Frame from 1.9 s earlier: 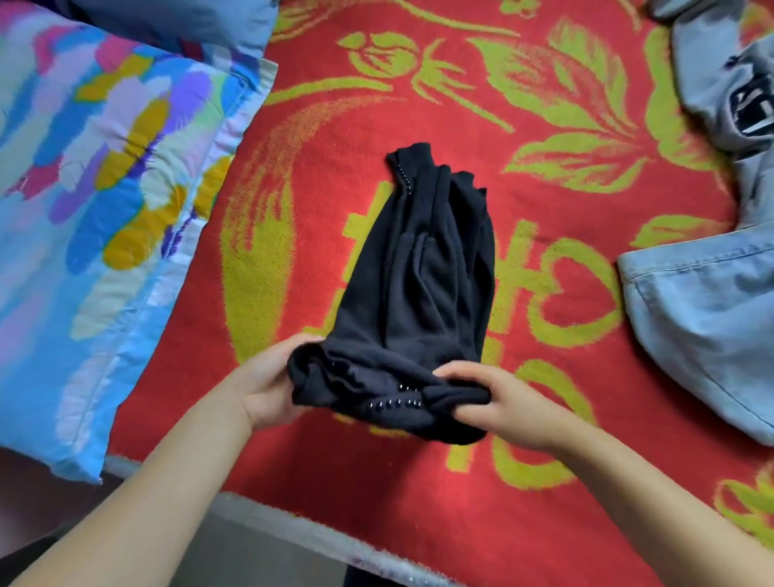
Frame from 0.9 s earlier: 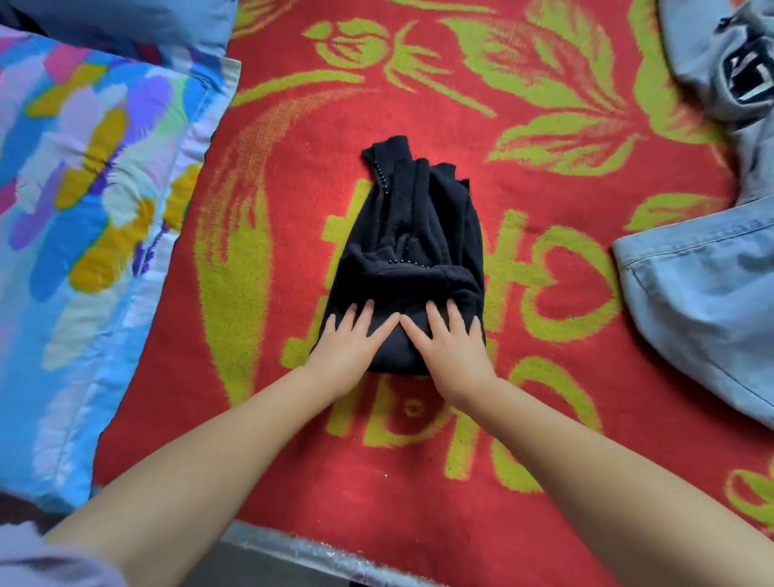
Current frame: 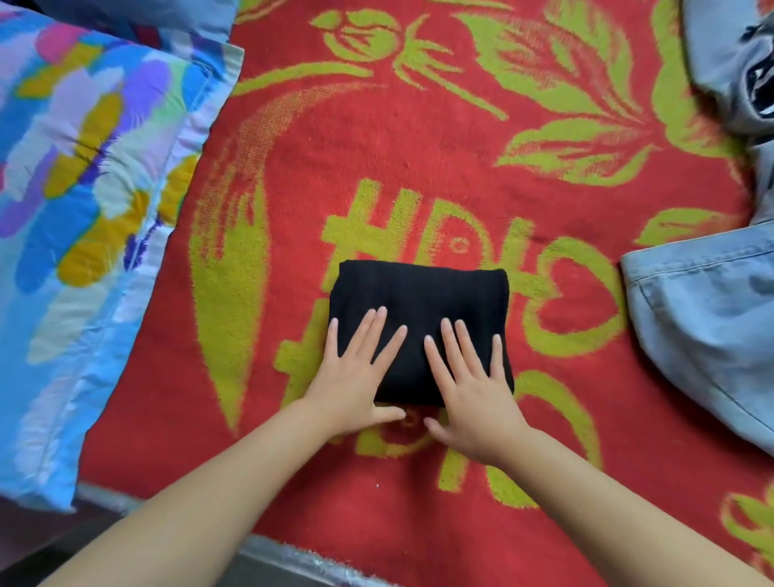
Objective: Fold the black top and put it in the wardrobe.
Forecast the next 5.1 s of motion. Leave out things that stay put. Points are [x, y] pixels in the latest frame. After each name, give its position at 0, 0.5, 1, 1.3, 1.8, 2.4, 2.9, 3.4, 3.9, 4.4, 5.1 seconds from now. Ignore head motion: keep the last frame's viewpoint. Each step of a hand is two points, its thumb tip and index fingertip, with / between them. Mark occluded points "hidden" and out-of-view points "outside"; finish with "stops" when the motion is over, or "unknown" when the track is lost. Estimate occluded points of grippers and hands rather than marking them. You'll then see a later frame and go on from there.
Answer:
black top: [418, 324] [421, 305] [164, 363] hidden hidden hidden outside outside outside outside outside
left hand: [404, 407]/[397, 324] [367, 348]/[392, 299] [87, 487]/[63, 350] unknown
right hand: [423, 413]/[432, 335] [445, 344]/[422, 295] [325, 414]/[146, 337] unknown

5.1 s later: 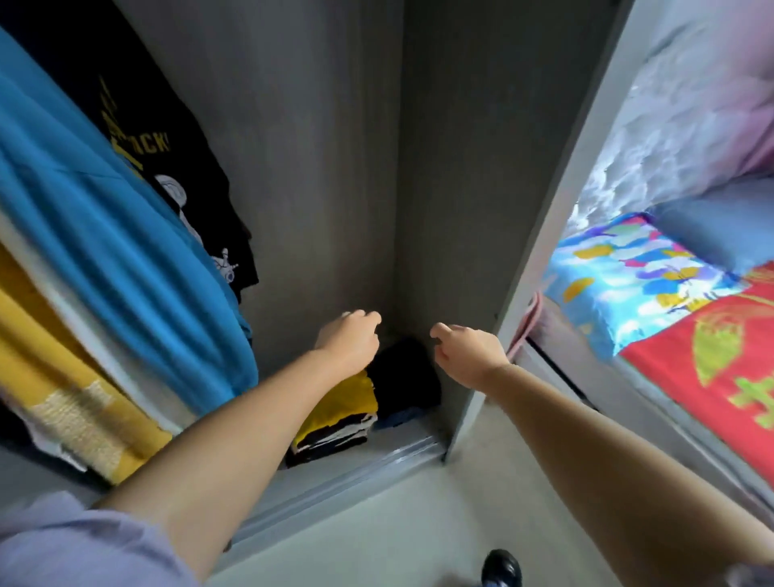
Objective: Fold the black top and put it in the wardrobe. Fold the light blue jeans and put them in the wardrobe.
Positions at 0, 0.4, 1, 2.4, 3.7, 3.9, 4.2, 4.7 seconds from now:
left hand: [371, 326]/[376, 317] [641, 374]/[638, 364] outside outside outside outside outside outside
right hand: [435, 342]/[432, 331] [743, 433]/[741, 401] outside outside outside outside outside outside

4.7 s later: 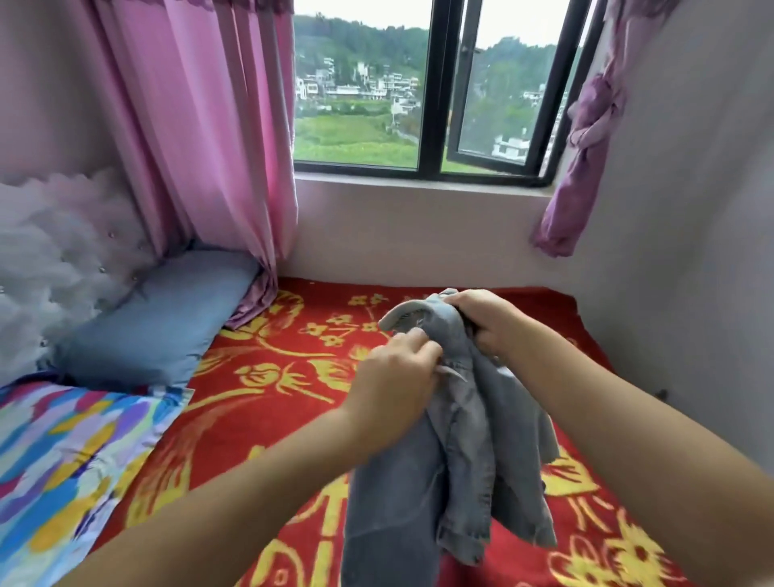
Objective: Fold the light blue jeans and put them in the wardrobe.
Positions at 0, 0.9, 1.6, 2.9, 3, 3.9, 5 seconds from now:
light blue denim garment: [441, 436] [370, 440] [403, 387] [392, 341] [391, 341] [384, 369] [343, 386]
left hand: [443, 369]/[435, 352] [406, 273]/[398, 288] [299, 240]/[294, 237] [269, 184]/[281, 191] [272, 183]/[282, 188] [362, 243]/[381, 137] [313, 395]/[315, 385]
right hand: [435, 306]/[431, 307] [448, 313]/[446, 330] [506, 233]/[490, 226] [492, 180]/[494, 186] [485, 188]/[495, 199] [413, 262]/[373, 221] [392, 379]/[394, 381]

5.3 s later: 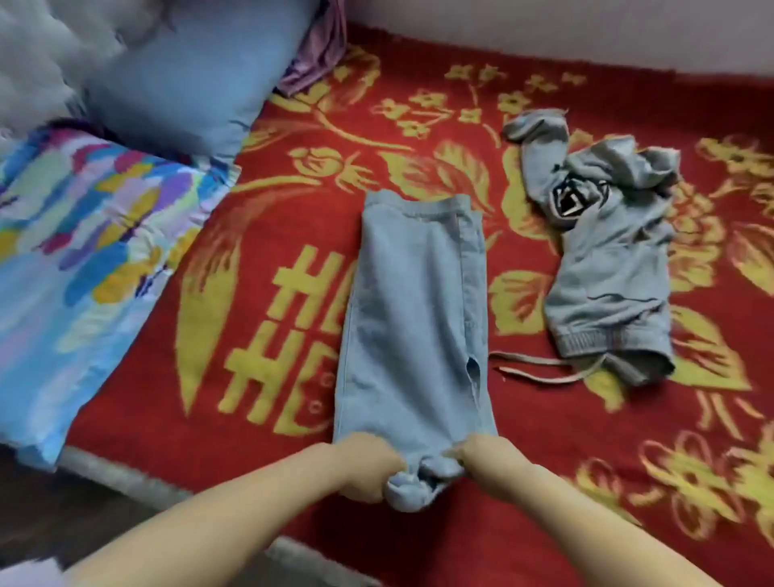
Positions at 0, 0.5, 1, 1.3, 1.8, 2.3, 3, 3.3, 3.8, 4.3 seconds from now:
light blue denim garment: [415, 339] [417, 334] [416, 329] [415, 332] [414, 347] [412, 344] [280, 337] outside outside hidden
left hand: [381, 481]/[382, 476] [382, 364]/[385, 343] [371, 436]/[399, 393] [367, 437]/[400, 418] [367, 298]/[369, 290] [385, 412]/[397, 355] [243, 377]/[261, 323] outside outside unknown
right hand: [465, 457]/[450, 458] [463, 394]/[462, 390] [446, 475]/[429, 415] [450, 435]/[413, 420] [450, 297]/[445, 297] [434, 407]/[415, 354] [340, 351]/[290, 314] [63, 564]/outside outside outside

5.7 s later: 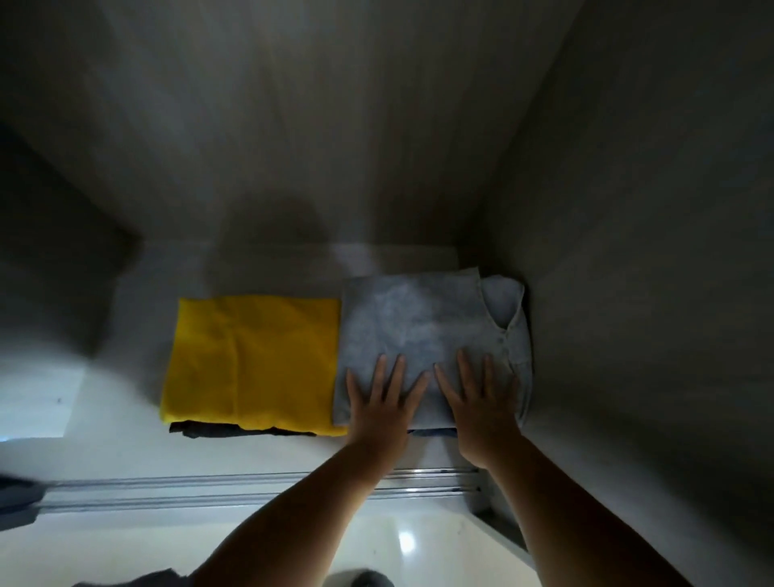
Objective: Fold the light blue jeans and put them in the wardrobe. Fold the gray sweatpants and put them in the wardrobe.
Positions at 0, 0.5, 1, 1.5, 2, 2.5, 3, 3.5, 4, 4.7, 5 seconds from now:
light blue denim garment: [432, 345] [453, 369] [453, 369] [453, 369] hidden hidden hidden hidden hidden hidden hidden
left hand: [401, 445]/[416, 381] [405, 257]/[403, 220] unknown
right hand: [447, 420]/[437, 361] [557, 341]/[522, 270] unknown

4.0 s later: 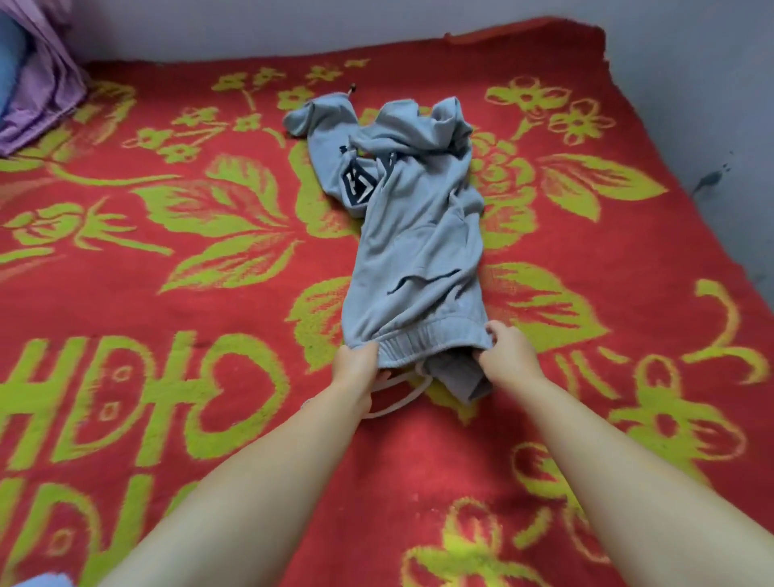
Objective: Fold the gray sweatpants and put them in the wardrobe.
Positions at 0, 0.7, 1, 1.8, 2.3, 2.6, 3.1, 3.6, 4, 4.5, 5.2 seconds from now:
gray sweatpants: [414, 230] hidden hidden outside [218, 566] [237, 566] outside outside outside [185, 577] [211, 583]

